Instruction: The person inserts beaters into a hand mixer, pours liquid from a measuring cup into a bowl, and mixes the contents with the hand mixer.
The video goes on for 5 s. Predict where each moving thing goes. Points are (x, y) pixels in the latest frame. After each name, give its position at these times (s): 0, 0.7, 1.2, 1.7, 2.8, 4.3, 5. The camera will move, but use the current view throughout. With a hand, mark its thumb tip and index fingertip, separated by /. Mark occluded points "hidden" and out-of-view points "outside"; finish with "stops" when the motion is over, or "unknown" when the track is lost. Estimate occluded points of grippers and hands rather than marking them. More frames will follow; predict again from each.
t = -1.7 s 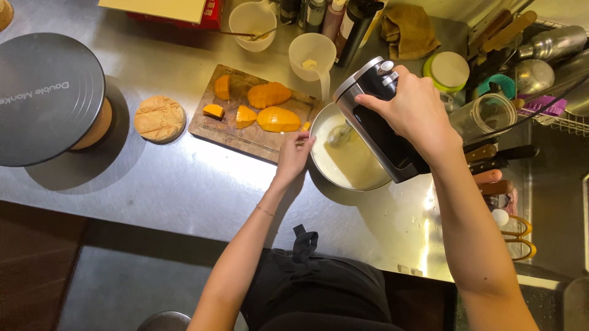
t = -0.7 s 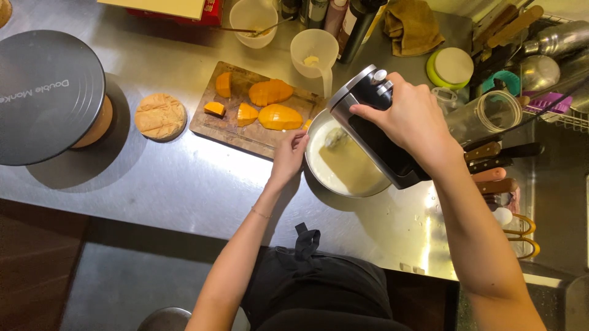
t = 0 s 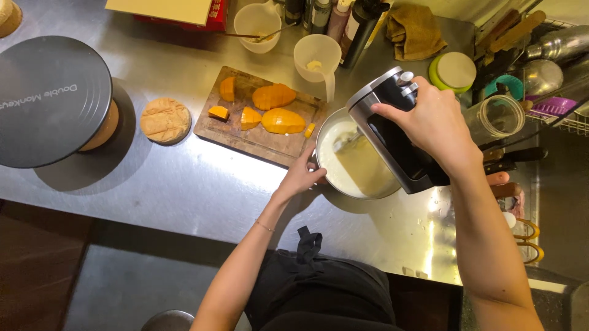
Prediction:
metal mixing bowl of cream: (360, 153) (364, 150) (367, 144) (371, 140) (367, 144) (367, 149) (368, 153)
left hand: (323, 171)/(315, 142) (336, 183)/(317, 158) (329, 161)/(321, 143) (327, 140)/(323, 128) (343, 176)/(322, 155) (326, 159)/(317, 145) (333, 169)/(321, 149)
right hand: (372, 108)/(407, 92) (372, 114)/(409, 100) (362, 119)/(397, 98) (382, 108)/(418, 90) (376, 114)/(412, 96) (375, 125)/(410, 105) (387, 106)/(419, 88)

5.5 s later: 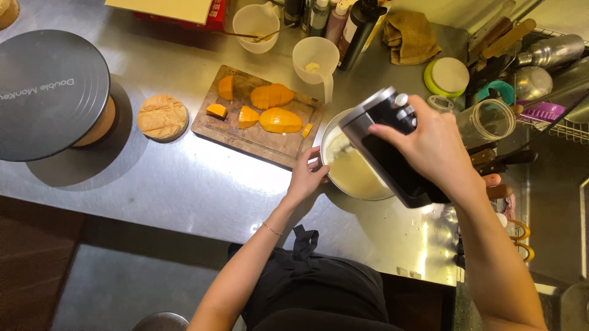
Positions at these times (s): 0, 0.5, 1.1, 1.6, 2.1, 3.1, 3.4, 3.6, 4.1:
black and silver hand mixer: (391, 149) (423, 163) (407, 165) (414, 165) (405, 148) (408, 141) (425, 129) (413, 132) (406, 134)
metal mixing bowl of cream: (365, 154) (367, 155) (365, 154) (369, 155) (369, 152) (386, 156) (386, 156) (386, 156) (359, 151)
left hand: (329, 166)/(322, 146) (328, 168)/(320, 148) (329, 171)/(319, 154) (331, 174)/(315, 156) (338, 161)/(321, 137) (409, 115)/(413, 78) (421, 113)/(420, 74) (417, 109)/(416, 71) (318, 135)/(313, 136)
right hand: (375, 127)/(401, 111) (401, 139)/(434, 120) (388, 140)/(420, 126) (395, 138)/(427, 123) (385, 123)/(416, 108) (470, 163)/(453, 163) (452, 146)/(487, 126) (406, 114)/(434, 85) (395, 110)/(425, 92)

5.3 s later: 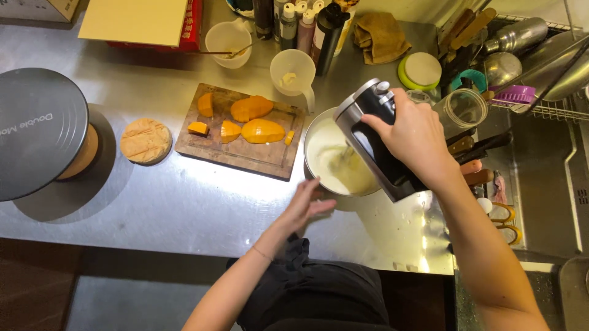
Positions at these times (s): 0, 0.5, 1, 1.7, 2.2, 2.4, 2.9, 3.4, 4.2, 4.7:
black and silver hand mixer: (381, 141) (392, 134) (379, 138) (384, 120) (377, 107) (377, 118) (377, 106) (379, 110) (374, 100) (390, 113)
metal mixing bowl of cream: (347, 152) (348, 143) (348, 135) (346, 131) (349, 129) (349, 129) (349, 129) (349, 129) (347, 126) (351, 129)
left hand: (319, 182)/(315, 183) (348, 187)/(344, 183) (331, 169)/(322, 163) (323, 160)/(326, 158) (315, 161)/(313, 161) (321, 160)/(317, 155) (340, 105)/(333, 80) (385, 59)/(379, 59) (329, 163)/(308, 157) (331, 159)/(318, 149)
right hand: (363, 117)/(390, 96) (376, 111)/(406, 91) (362, 116)/(387, 90) (366, 94)/(397, 78) (362, 85)/(391, 68) (360, 93)/(388, 72) (362, 84)/(389, 66) (356, 90)/(381, 72) (356, 77)/(389, 66) (374, 91)/(404, 83)

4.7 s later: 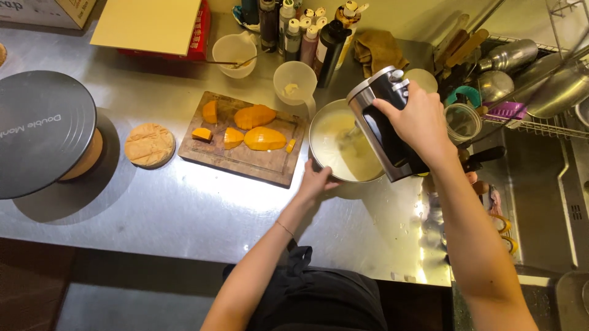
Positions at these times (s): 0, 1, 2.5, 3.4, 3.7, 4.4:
black and silver hand mixer: (388, 124) (387, 144) (378, 144) (386, 148) (378, 130) (384, 132)
metal mixing bowl of cream: (350, 141) (349, 148) stops
left hand: (329, 168)/(317, 159) (315, 168)/(301, 163) (317, 174)/(307, 169) (312, 173)/(302, 168) (306, 160)/(296, 152) (308, 166)/(293, 158)
right hand: (373, 104)/(402, 97) (368, 124)/(400, 114) (362, 127)/(389, 113) (368, 130)/(398, 118) (364, 111)/(394, 102) (368, 114)/(399, 105)

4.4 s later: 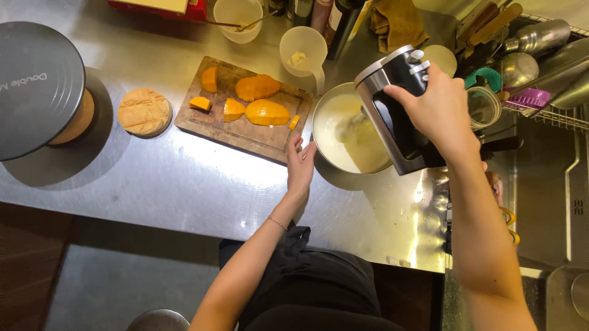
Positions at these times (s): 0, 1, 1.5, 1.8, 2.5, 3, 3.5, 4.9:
black and silver hand mixer: (400, 110) (396, 104) (391, 133) (397, 115) (401, 116) (386, 110) (387, 113) (390, 138)
metal mixing bowl of cream: (356, 129) (354, 126) (349, 132) (352, 128) (353, 128) (350, 129) (350, 129) (351, 139)
left hand: (313, 143)/(298, 133) (308, 125)/(297, 116) (321, 158)/(309, 146) (304, 129)/(296, 121) (319, 144)/(312, 133) (334, 164)/(317, 155) (327, 160)/(307, 151) (303, 146)/(290, 138)
right hand: (384, 90)/(420, 81) (381, 83)/(415, 74) (374, 116)/(406, 102) (380, 96)/(412, 83) (383, 95)/(415, 84) (368, 89)/(399, 72) (372, 95)/(405, 83) (377, 118)/(407, 103)

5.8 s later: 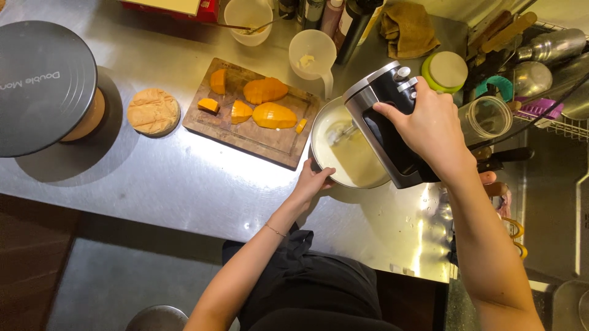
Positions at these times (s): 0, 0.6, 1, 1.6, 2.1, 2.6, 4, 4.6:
left hand: (332, 170)/(312, 157) (328, 171)/(308, 146) (321, 164)/(307, 139) (335, 180)/(313, 159) (308, 131)/(304, 120) (325, 174)/(307, 148) (308, 141)/(301, 129) (309, 150)/(308, 128)

